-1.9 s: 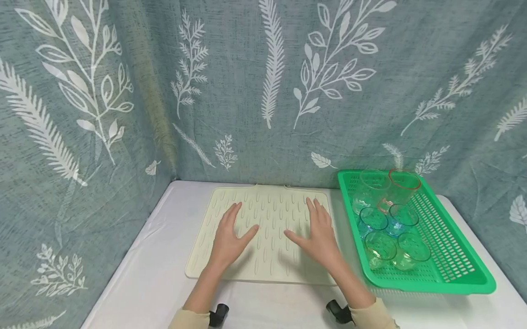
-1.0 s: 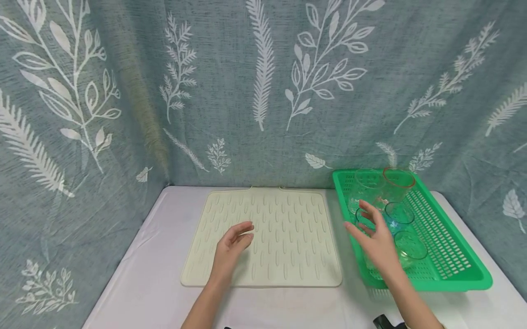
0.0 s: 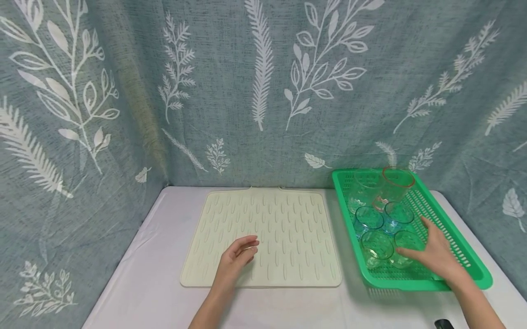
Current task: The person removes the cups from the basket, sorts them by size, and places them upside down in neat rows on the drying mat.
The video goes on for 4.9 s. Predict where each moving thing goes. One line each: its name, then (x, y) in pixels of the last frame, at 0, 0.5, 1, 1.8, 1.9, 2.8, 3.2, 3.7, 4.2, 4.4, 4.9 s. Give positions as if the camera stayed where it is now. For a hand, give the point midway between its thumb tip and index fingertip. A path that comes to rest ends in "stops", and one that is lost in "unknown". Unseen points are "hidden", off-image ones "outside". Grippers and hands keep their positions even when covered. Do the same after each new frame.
light green glass cup: (406, 249) (406, 249) (406, 249) (412, 229) (410, 226) (327, 233) (305, 243) (293, 248) (286, 251) stops
left hand: (247, 239) (243, 241) (244, 243) (244, 244) (244, 244) (248, 241) (252, 242) (261, 243) (266, 243) stops
right hand: (396, 228) (392, 239) (390, 244) (395, 224) (392, 222) (312, 229) (289, 239) (279, 245) (273, 249) (271, 252) (268, 252)

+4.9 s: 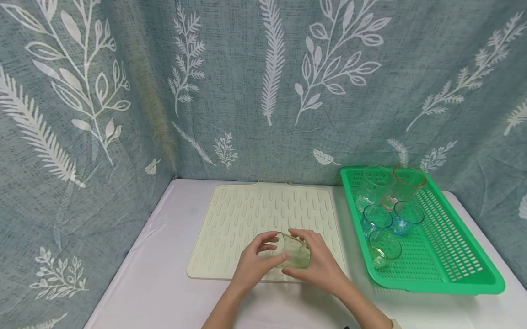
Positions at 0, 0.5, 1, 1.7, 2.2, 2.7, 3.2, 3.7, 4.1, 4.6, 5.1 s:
light green glass cup: (291, 250) (284, 239) (281, 235) (283, 234) (279, 230) (257, 209) (240, 198) stops
left hand: (271, 239) (259, 230) (256, 228) (204, 209) (195, 214) stops
right hand: (274, 247) (282, 234) (278, 232) (280, 228) (274, 223) (250, 200) (230, 190) (229, 189) (235, 191) (255, 197) (278, 207)

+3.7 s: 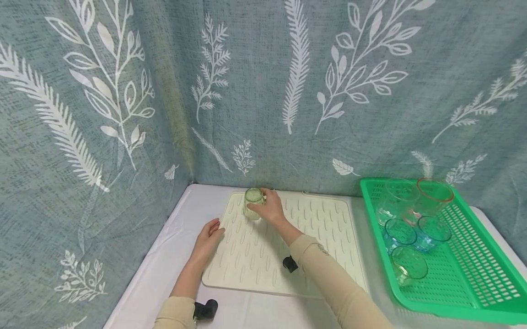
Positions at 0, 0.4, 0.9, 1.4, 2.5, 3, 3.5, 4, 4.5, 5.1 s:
light green glass cup: (408, 267) (408, 267) (408, 267) (408, 267) (408, 267) (408, 267) (408, 267) (409, 266) (409, 265) (412, 255)
right hand: (245, 195) (251, 198) (272, 205) (295, 217) (392, 233) (405, 246) (399, 263) (392, 264) (390, 262) (397, 251)

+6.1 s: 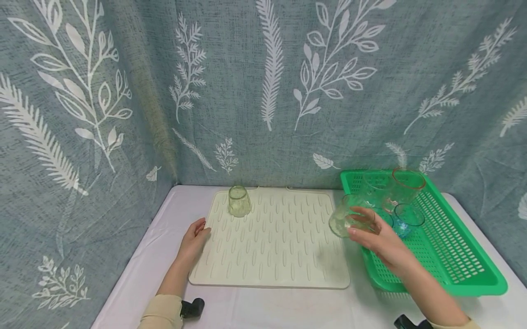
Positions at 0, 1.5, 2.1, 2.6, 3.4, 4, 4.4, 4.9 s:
light green glass cup: (351, 216) (302, 241) (293, 242) (292, 245) (294, 243) (290, 236) (289, 237) (287, 229)
right hand: (337, 216) (290, 241) (284, 241) (279, 244) (286, 235) (287, 235) (286, 235) (285, 225)

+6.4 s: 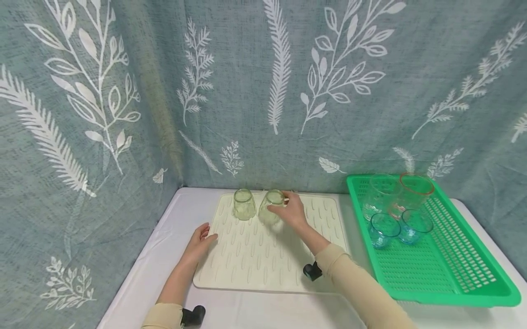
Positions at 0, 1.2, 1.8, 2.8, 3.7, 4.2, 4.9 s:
right hand: (264, 197) (260, 197) (275, 197) (306, 205) (370, 208) (400, 210) (411, 221)

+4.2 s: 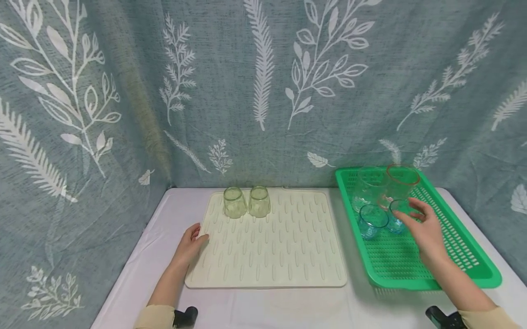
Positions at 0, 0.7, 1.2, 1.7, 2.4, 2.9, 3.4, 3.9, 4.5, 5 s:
blue glass cup: (401, 217) (401, 217) (403, 216) (402, 216) (405, 213) (415, 201) (395, 197) (352, 205) (318, 226) (309, 238)
right hand: (387, 202) (398, 212) (395, 215) (389, 216) (389, 214) (395, 199) (375, 195) (335, 205) (303, 225) (296, 237)

